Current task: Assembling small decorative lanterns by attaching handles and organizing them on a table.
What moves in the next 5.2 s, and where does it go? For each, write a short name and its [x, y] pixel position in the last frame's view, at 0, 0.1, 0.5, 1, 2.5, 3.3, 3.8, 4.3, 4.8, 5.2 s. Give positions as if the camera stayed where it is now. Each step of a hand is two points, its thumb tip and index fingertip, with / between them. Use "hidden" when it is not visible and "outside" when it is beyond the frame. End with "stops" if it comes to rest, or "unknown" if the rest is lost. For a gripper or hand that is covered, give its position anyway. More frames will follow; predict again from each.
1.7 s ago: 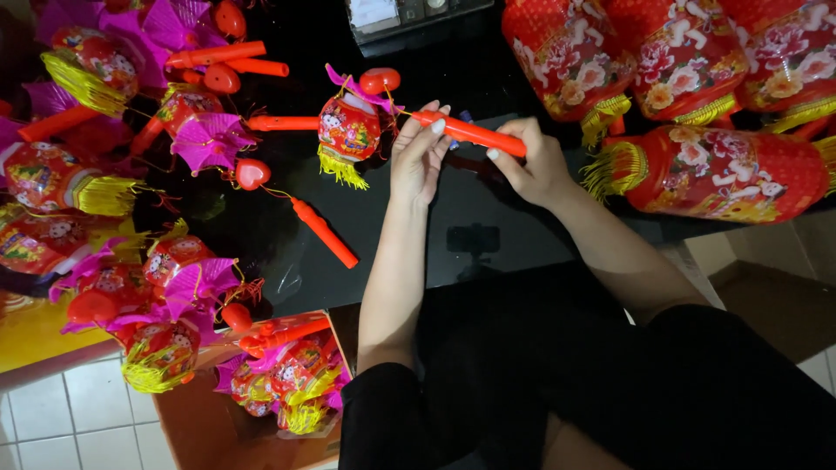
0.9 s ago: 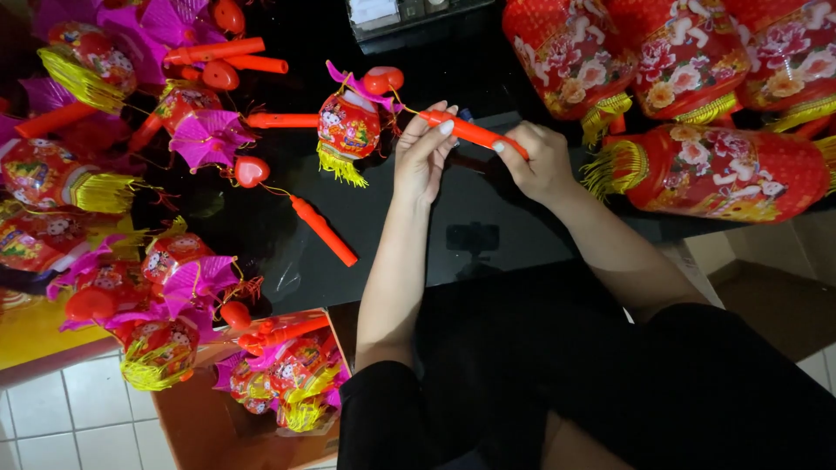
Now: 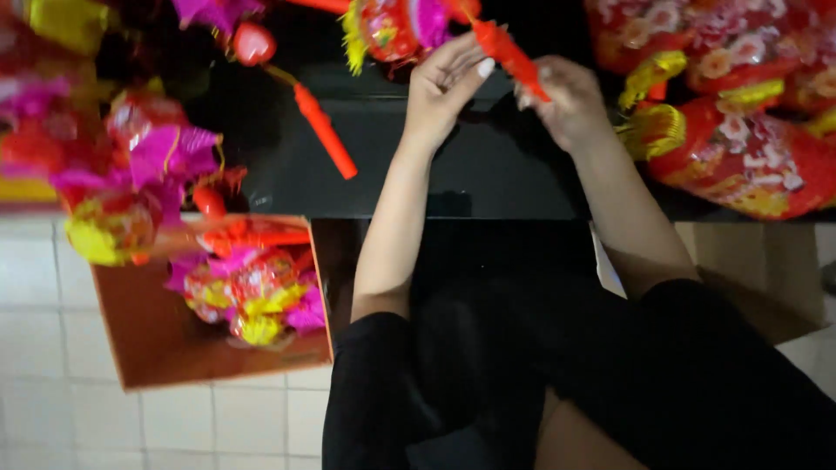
small red lantern with pink roof and handle: [389, 26] [401, 40] [392, 205] [232, 296] [258, 326] stops
small red lantern with pink roof and handle: [141, 121] [141, 121] hidden hidden [494, 62] [511, 43] [527, 84] [500, 47] [495, 56] [523, 105]
red tube handle: hidden hidden hidden hidden hidden [442, 68] [458, 102] [447, 71] [444, 78] [414, 73]
left hand: [489, 70]/[485, 34] [464, 77]/[459, 53] [433, 253]/[356, 137] [256, 303]/[221, 319] outside [461, 31]/[489, 5] [492, 75]/[527, 7] [432, 17]/outside outside outside
right hand: [533, 76]/[524, 73] [560, 61]/[543, 50] [440, 161]/[462, 121] [249, 258]/[229, 246] [506, 79]/outside outside outside unknown

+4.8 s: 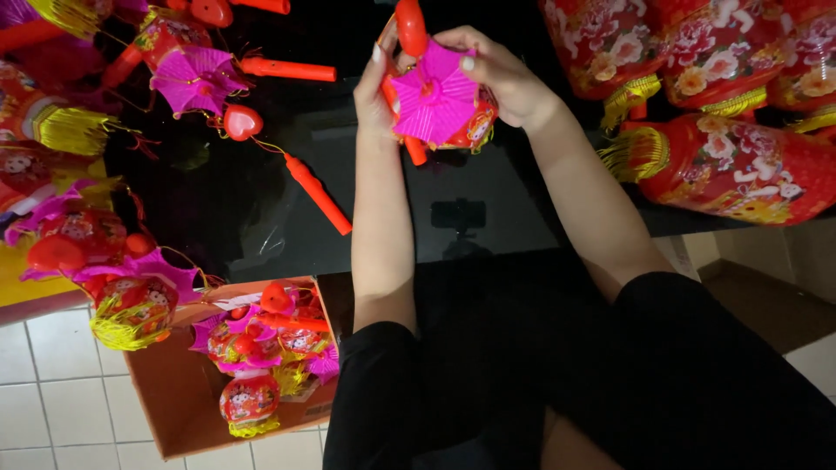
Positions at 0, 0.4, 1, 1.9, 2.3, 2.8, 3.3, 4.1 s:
small red lantern with pink roof and handle: [451, 107] [487, 146] [467, 148] [452, 157] [466, 146] [463, 141] [466, 135] [488, 104]
red tube handle: [406, 131] [378, 128] [371, 130] [523, 94] [572, 71] [535, 74] [546, 62] hidden
left hand: [381, 49]/[401, 14] [349, 46]/[372, 38] [325, 45]/[358, 15] [471, 114]/[428, 37] [378, 191]/[396, 67] [474, 192]/[483, 141] [478, 188]/[482, 149] [438, 162]/[449, 127]
right hand: [462, 65]/[432, 44] [451, 80]/[436, 88] [434, 94]/[422, 80] [513, 113]/[509, 94] [576, 96]/[555, 74] [556, 58]/[550, 16] [570, 29]/[555, 28] [576, 23]/[563, 17]

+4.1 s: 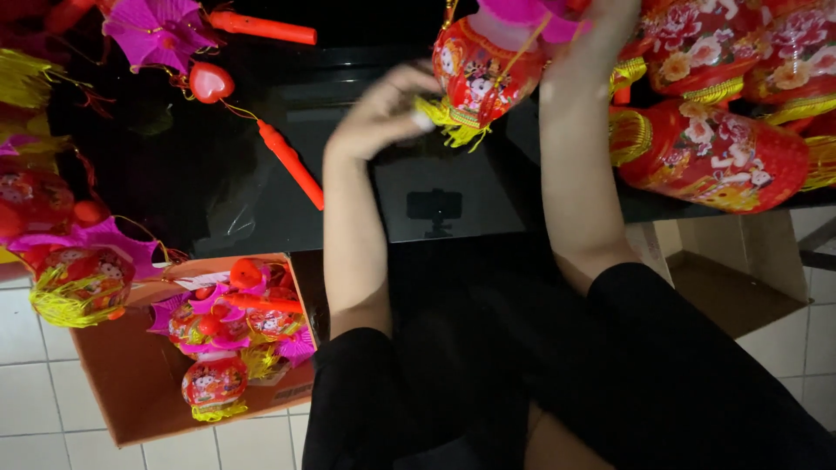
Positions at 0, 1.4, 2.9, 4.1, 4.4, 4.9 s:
small red lantern with pink roof and handle: [485, 68] [466, 71] [341, 117] [335, 114] [331, 114] [327, 112]
red tube handle: hidden [599, 35] [497, 95] [490, 67] [473, 67] [490, 54]
left hand: [429, 129]/[441, 92] [402, 107]/[406, 68] [466, 76]/[476, 45] [448, 61]/[452, 35] [440, 64]/[441, 34] [449, 56]/[449, 28]
right hand: outside outside [493, 101]/[496, 77] [503, 78]/[510, 58] [515, 73]/[504, 98] [533, 56]/[517, 55]

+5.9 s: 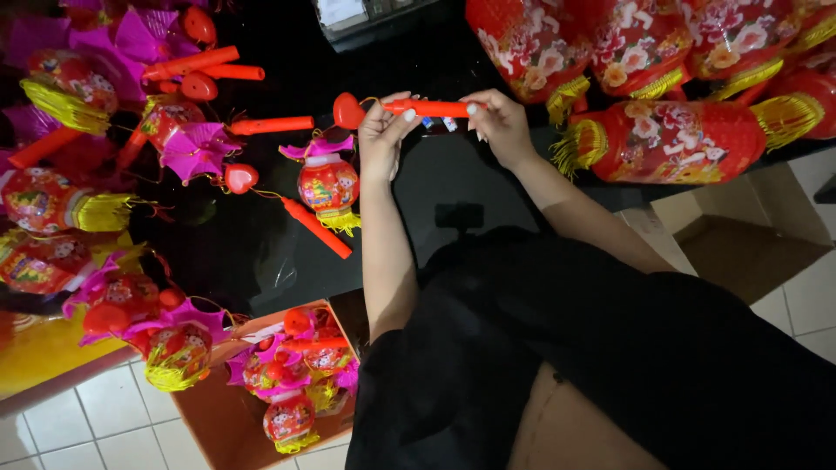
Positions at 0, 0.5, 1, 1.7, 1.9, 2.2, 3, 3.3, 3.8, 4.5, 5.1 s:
red tube handle: [440, 110] [442, 110] [447, 109] [443, 120] [448, 119] [444, 116] [391, 134] [396, 138] [391, 138] [418, 151] [409, 142]
blue and white battery: [449, 124] [449, 124] [449, 124] [449, 124] [449, 124] [449, 124] [439, 117] [418, 119] [406, 121] [439, 107] hidden
left hand: [413, 114]/[407, 94] [417, 115]/[408, 91] [417, 116]/[407, 94] [419, 124]/[408, 103] [416, 119]/[407, 102] [394, 105]/[389, 101] [379, 118]/[370, 119] [387, 115]/[379, 121] [381, 117]/[379, 127] [424, 133]/[407, 135] [409, 122]/[398, 135]
right hand: [472, 106]/[462, 104] [472, 105]/[466, 97] [468, 114]/[470, 96] [472, 113]/[464, 112] [465, 118]/[467, 109] [457, 122]/[461, 109] [445, 122]/[441, 97] [419, 125]/[420, 103] [407, 124]/[409, 121] [440, 107]/[444, 88] [423, 128]/[427, 116]

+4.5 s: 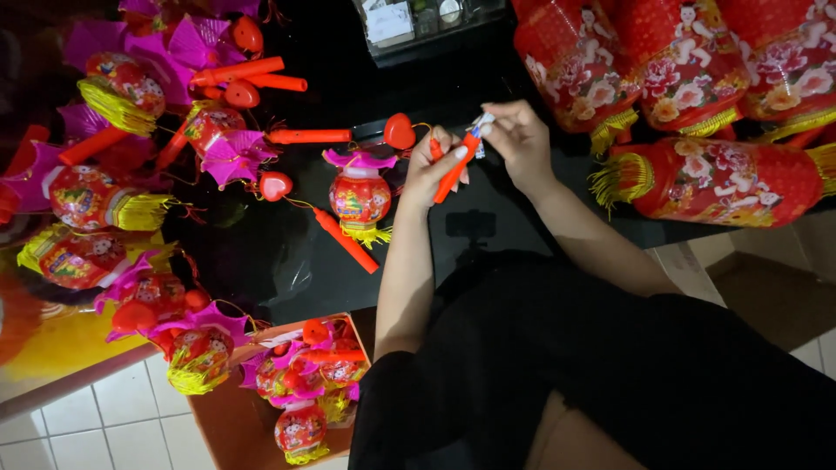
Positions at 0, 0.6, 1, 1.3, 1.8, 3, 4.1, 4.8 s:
red tube handle: [456, 168] [447, 159] [458, 164] [466, 168] [451, 164] [479, 151] stops
blue and white battery: [478, 149] [471, 141] [505, 120] [500, 120] [456, 122] hidden hidden hidden
left hand: [464, 151]/[446, 152] [450, 139]/[437, 151] [471, 145]/[450, 156] [481, 151]/[458, 161] [453, 134]/[438, 150] [454, 128]/[447, 114] [466, 143]/[456, 108] [466, 141]/[456, 112]
right hand: [483, 126]/[489, 107] [462, 145]/[467, 133] [517, 112]/[515, 101] [511, 114]/[515, 108] [462, 155]/[469, 110] [475, 159]/[477, 140] [482, 153]/[474, 139] [482, 153]/[476, 132]

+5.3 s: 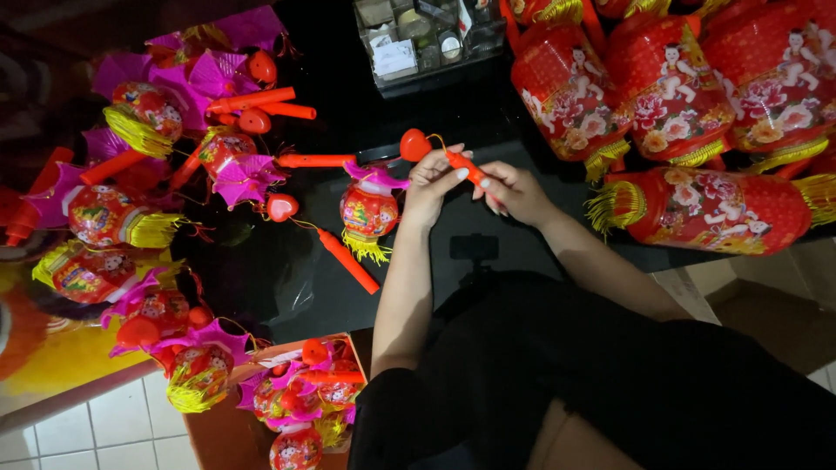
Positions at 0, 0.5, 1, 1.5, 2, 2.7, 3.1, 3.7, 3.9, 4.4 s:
small red lantern with pink roof and handle: [368, 210] [368, 210] [369, 208] [369, 209] [369, 208] [387, 200] [412, 196] [452, 203] [451, 203] [461, 203]
red tube handle: [477, 178] [487, 187] [486, 187] [490, 185] [496, 187] [507, 184] [497, 189] [495, 188] [502, 185] [503, 184]
left hand: [469, 173]/[461, 146] [472, 183]/[465, 157] [474, 183]/[469, 158] [476, 188]/[470, 156] [477, 183]/[470, 157] [417, 212]/[365, 163] [443, 207]/[397, 180] [470, 233]/[437, 180] [478, 237]/[441, 191] [489, 229]/[452, 189]
right hand: [482, 178]/[470, 173] [479, 182]/[478, 186] [479, 183]/[484, 189] [485, 179]/[487, 186] [491, 177]/[489, 187] [501, 170]/[483, 178] [501, 172]/[487, 168] [500, 176]/[487, 159] [506, 185]/[502, 161] [518, 232]/[517, 210]

